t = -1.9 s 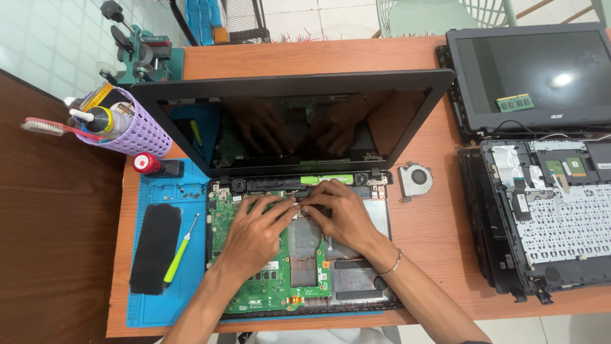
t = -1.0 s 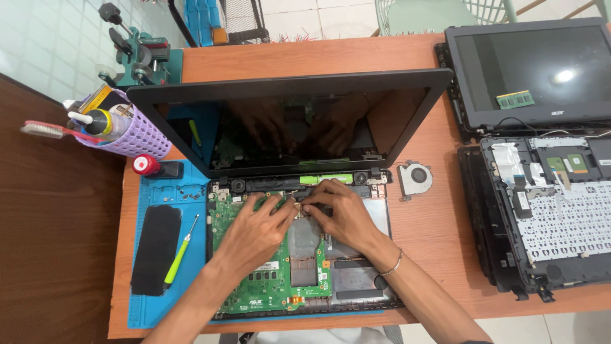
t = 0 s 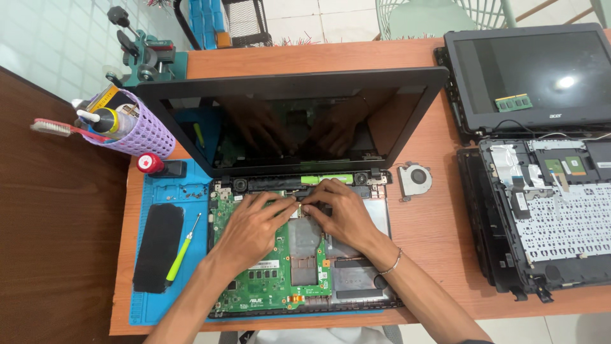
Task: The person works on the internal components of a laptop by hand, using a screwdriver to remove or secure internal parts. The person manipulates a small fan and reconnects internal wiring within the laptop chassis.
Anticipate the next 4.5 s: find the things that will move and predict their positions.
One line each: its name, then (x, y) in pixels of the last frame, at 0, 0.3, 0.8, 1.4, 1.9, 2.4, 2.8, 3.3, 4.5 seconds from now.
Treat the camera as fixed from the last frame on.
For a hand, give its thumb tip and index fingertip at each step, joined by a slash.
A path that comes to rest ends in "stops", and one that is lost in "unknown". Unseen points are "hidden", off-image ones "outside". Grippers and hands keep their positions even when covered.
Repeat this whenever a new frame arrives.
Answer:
left hand: (269, 226)/(293, 203) (274, 229)/(294, 203) (276, 222)/(291, 204) (291, 205)/(285, 204) (292, 206)/(289, 201) (293, 210)/(293, 204) (298, 206)/(296, 203) stops
right hand: (306, 210)/(306, 203) (306, 211)/(306, 203) (308, 211)/(306, 202) (305, 211)/(305, 202) (304, 215)/(304, 204) (312, 209)/(307, 201) (316, 206)/(310, 200) (322, 223)/(307, 216) (323, 224)/(305, 215)

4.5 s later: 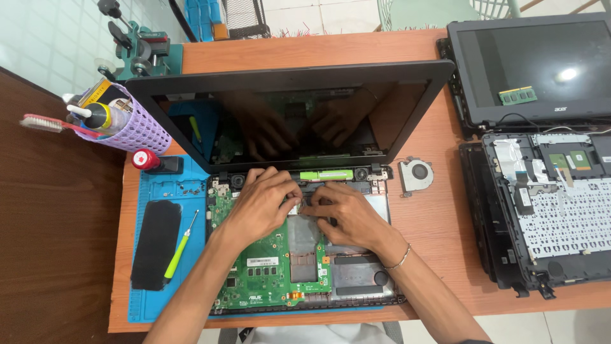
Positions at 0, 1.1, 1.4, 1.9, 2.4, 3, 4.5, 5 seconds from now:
left hand: (296, 202)/(294, 200) (297, 199)/(293, 191) (297, 202)/(293, 194) (292, 231)/(299, 214) (290, 233)/(297, 215) (288, 233)/(296, 213) (288, 225)/(294, 202) (282, 229)/(290, 211)
right hand: (322, 223)/(304, 213) (326, 221)/(305, 212) (326, 216)/(308, 207) (329, 214)/(304, 201) (324, 212)/(305, 204) (330, 214)/(306, 200) (334, 201)/(318, 191) (316, 212)/(313, 199)

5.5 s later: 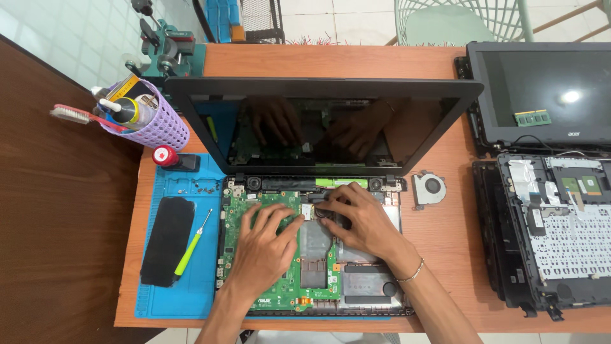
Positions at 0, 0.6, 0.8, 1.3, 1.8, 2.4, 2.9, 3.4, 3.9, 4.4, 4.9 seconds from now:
left hand: (291, 240)/(299, 220) (293, 230)/(301, 211) (294, 224)/(301, 203) (302, 222)/(305, 204) (305, 224)/(302, 205) stops
right hand: (324, 223)/(321, 207) (323, 227)/(319, 214) (324, 228)/(317, 216) (325, 232)/(314, 217) (325, 230)/(315, 219) (325, 232)/(315, 219) (327, 232)/(313, 219) (322, 222)/(316, 203) (322, 222)/(315, 205) stops

